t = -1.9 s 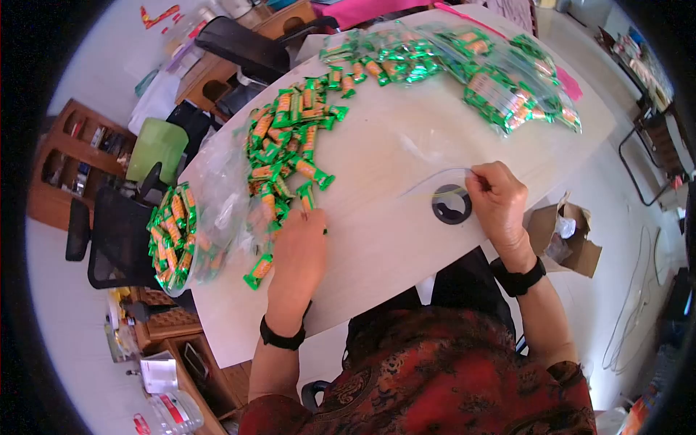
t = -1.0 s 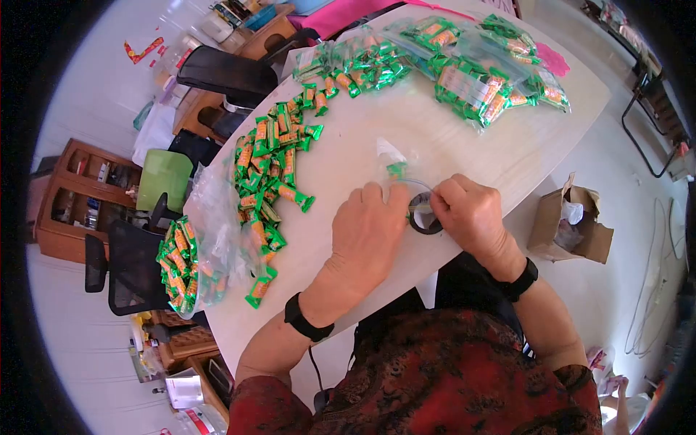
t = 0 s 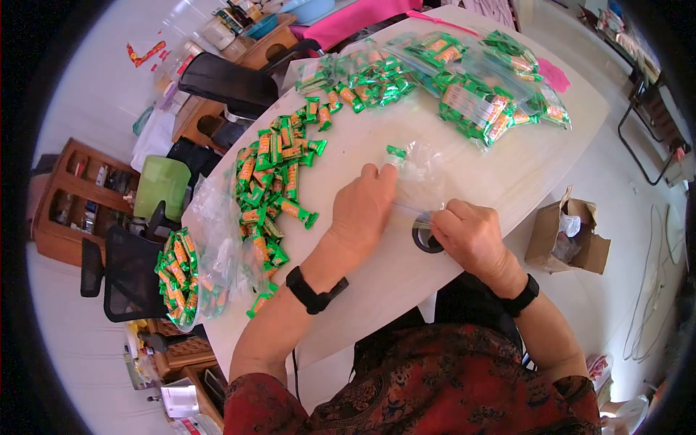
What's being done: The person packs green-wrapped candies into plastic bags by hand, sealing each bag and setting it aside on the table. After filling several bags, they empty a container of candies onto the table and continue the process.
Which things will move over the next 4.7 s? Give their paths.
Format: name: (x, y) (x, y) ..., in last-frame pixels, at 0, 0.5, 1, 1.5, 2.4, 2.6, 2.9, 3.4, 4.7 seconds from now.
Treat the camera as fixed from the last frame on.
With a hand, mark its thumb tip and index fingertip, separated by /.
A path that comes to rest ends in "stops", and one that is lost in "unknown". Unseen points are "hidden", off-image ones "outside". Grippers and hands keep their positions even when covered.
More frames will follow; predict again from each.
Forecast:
clear zip bag: (419, 179) (404, 180) (401, 182) (402, 183) (401, 175) (397, 180) (398, 180) (398, 179) (413, 165)
green-wrapped candy: (395, 161) (374, 175) stops
green-wrapped candy: (294, 210) (294, 210) (335, 202) (411, 221) (376, 187) (384, 189) stops
green-wrapped candy: (291, 179) (291, 179) (291, 179) (291, 179) (291, 179) (301, 181) (317, 184) (410, 217) (424, 172)
left hand: (384, 198)/(387, 178) (367, 209)/(359, 173) (347, 252)/(350, 240) (401, 266)/(415, 258) (382, 197)/(387, 175) (305, 194)/(300, 186) (322, 214)/(320, 201) (403, 263)/(412, 240) (300, 168)/(301, 157)
right hand: (439, 227)/(448, 229) (440, 220)/(449, 225) (439, 215)/(447, 218) (439, 214)/(447, 217) (438, 213)/(445, 217) (437, 214)/(446, 216) stops

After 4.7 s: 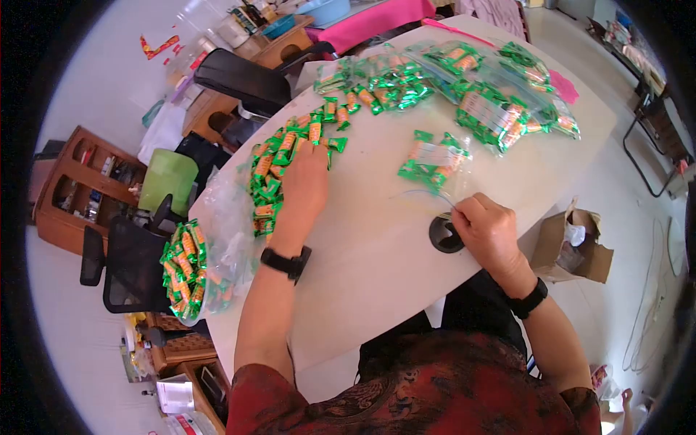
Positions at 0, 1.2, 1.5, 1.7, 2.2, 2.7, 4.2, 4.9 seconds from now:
clear zip bag: (433, 166) (451, 158) (453, 165) (446, 166) (440, 167) (440, 167) (447, 158) (455, 157)
green-wrapped candy: (315, 132) (462, 180) (463, 173) (463, 173) (463, 173) (463, 173) hidden hidden
green-wrapped candy: hidden hidden hidden hidden (328, 126) (313, 161) (443, 167) (434, 156)
left hand: (318, 165)/(320, 154) (447, 197)/(454, 183) (430, 183)/(440, 161) (350, 158)/(361, 132) (333, 165)/(325, 131) (334, 185)/(333, 164) (432, 206)/(431, 204) (437, 191)/(434, 189)

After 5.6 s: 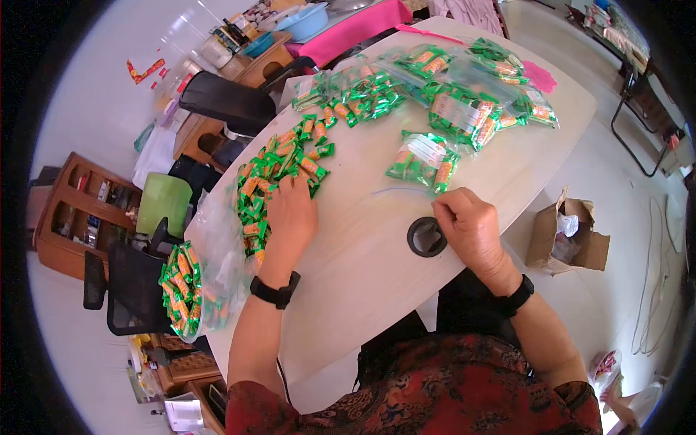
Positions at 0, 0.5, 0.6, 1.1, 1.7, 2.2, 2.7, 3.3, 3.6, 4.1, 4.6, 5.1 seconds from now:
clear zip bag: (422, 164) (421, 164) (421, 163) (428, 162) (429, 162) (430, 160) (437, 153) (424, 161) (425, 161) (430, 158) (439, 155) (428, 160)
green-wrapped candy: (312, 199) (320, 206) (349, 218) (422, 191) (427, 206) (439, 179) hidden hidden hidden hidden hidden hidden
green-wrapped candy: hidden (324, 175) (324, 175) (324, 175) (324, 175) (324, 175) (324, 175) (351, 191) (371, 203) (437, 182) (449, 162) hidden
green-wrapped candy: (312, 167) (312, 167) (312, 167) (312, 167) (312, 167) (312, 167) (312, 167) (333, 168) (367, 164) (367, 164) (367, 164) (359, 164)
left hand: (304, 202)/(302, 189) (313, 223)/(314, 202) (331, 244)/(335, 221) (408, 212)/(410, 206) (392, 239)/(408, 224) (428, 208)/(428, 203) (426, 179)/(424, 174) (328, 184)/(328, 170) (353, 224)/(353, 209) (418, 210)/(418, 208) (431, 190)/(428, 191) (358, 191)/(363, 168)
right hand: (436, 204)/(442, 205) (437, 203)/(444, 204) (438, 202)/(444, 203) (439, 201)/(446, 200) (449, 193)/(454, 190) stops

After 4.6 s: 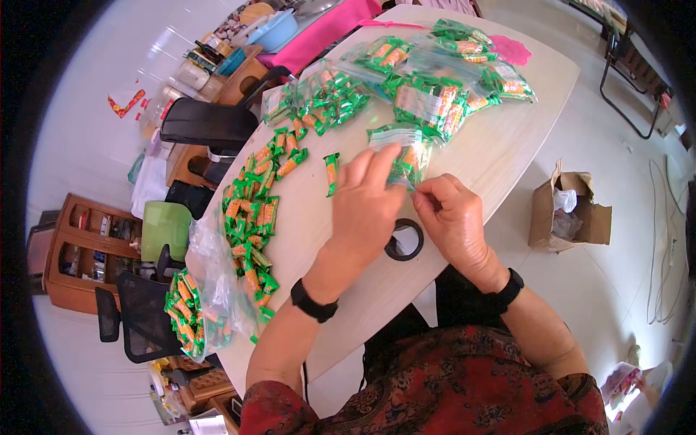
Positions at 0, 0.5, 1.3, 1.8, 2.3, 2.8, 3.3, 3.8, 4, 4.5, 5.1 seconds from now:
clear zip bag: (400, 154) (389, 161) (395, 156) (408, 150) (409, 147) (379, 178) (375, 206) (371, 288) (399, 266) outside (376, 51)
green-wrapped candy: (332, 174) (327, 174) (396, 192) (417, 164) hidden hidden hidden hidden hidden hidden hidden
left hand: (395, 193)/(392, 194) (332, 200)/(332, 177) (396, 217)/(413, 189) (410, 200)/(419, 177) (407, 170)/(398, 150) (357, 208)/(346, 194) (341, 211)/(346, 200) (370, 272)/(347, 260) (364, 258)/(349, 257) (324, 215)/(318, 225) (272, 267)/(259, 263)
right hand: (415, 195)/(422, 191) (415, 194)/(422, 190) (422, 192)/(429, 187) (424, 191)/(433, 185) (423, 193)/(429, 188) (427, 187)/(424, 177) (414, 196)/(414, 188) (388, 263)/(381, 263) (423, 210)/(423, 205) outside (391, 57)/(384, 42)

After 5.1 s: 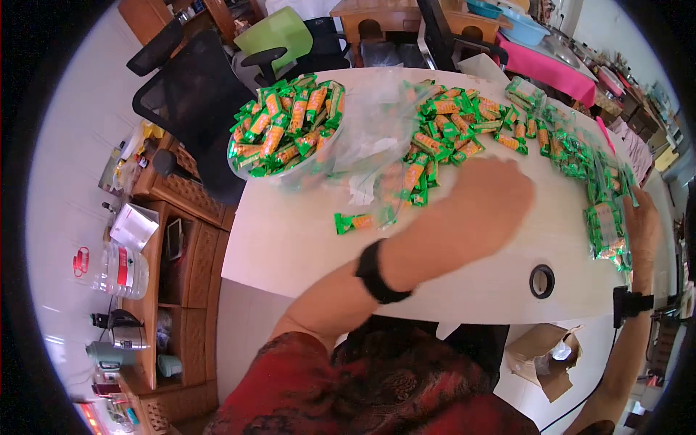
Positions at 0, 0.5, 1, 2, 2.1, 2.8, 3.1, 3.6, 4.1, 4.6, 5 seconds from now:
clear zip bag: hidden (407, 171) (568, 255) (553, 244) (582, 243) (614, 250) (538, 246) (542, 249) (546, 256) (549, 258) (580, 254)
left hand: (512, 217)/(507, 201) (384, 193)/(390, 182) (542, 254)/(549, 249) (535, 219)/(549, 216) (558, 212)/(575, 206) (580, 247)/(584, 232) (492, 190)/(482, 164) (476, 92)/(453, 81) (490, 120)/(473, 108) (545, 140)/(545, 127) (532, 157)/(538, 149)
right hand: (628, 197)/(632, 186) (544, 255)/(542, 245) (596, 273)/(585, 237) (576, 250)/(582, 235) (614, 258)/(619, 247) (620, 283)/(628, 282) (556, 273)/(561, 270) (558, 277)/(564, 272) (568, 276)/(573, 266) (570, 277)/(576, 269) (590, 284)/(593, 286)

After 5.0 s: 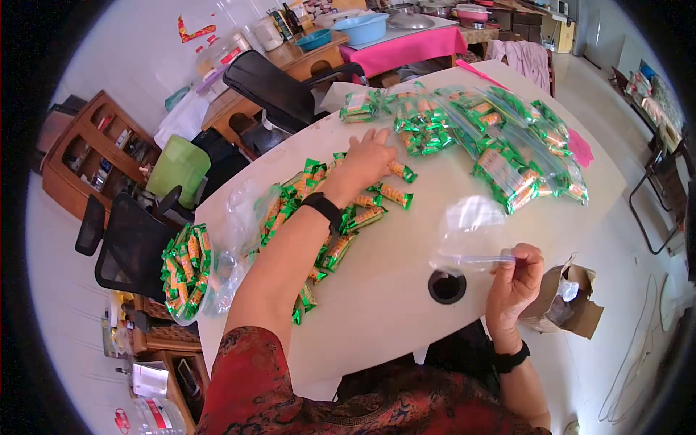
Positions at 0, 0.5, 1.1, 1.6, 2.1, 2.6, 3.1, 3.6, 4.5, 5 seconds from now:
clear zip bag: (472, 233) (448, 235) (447, 237) (489, 245) (479, 243) (461, 227) (460, 224) (461, 224) stops
green-wrapped candy: (400, 170) (455, 265) (452, 274) (458, 246) (450, 242) (442, 206) stops
green-wrapped candy: (394, 196) (394, 196) (394, 196) (394, 196) (394, 196) (394, 196) (401, 198) (408, 273) (457, 232) (459, 219)
left hand: (387, 166)/(388, 153) (419, 267)/(429, 248) (432, 284)/(427, 278) (438, 254)/(437, 238) (434, 249)/(442, 230) (425, 228)/(419, 222) (394, 197)/(403, 189) (409, 289)/(418, 258) (440, 252)/(441, 245) (402, 231)/(401, 210)
right hand: (505, 254)/(510, 253) (479, 250)/(485, 247) (478, 254)/(484, 254) (456, 270)/(466, 268) (455, 275)/(461, 272) (467, 262)/(473, 263) (473, 257)/(479, 260) stops

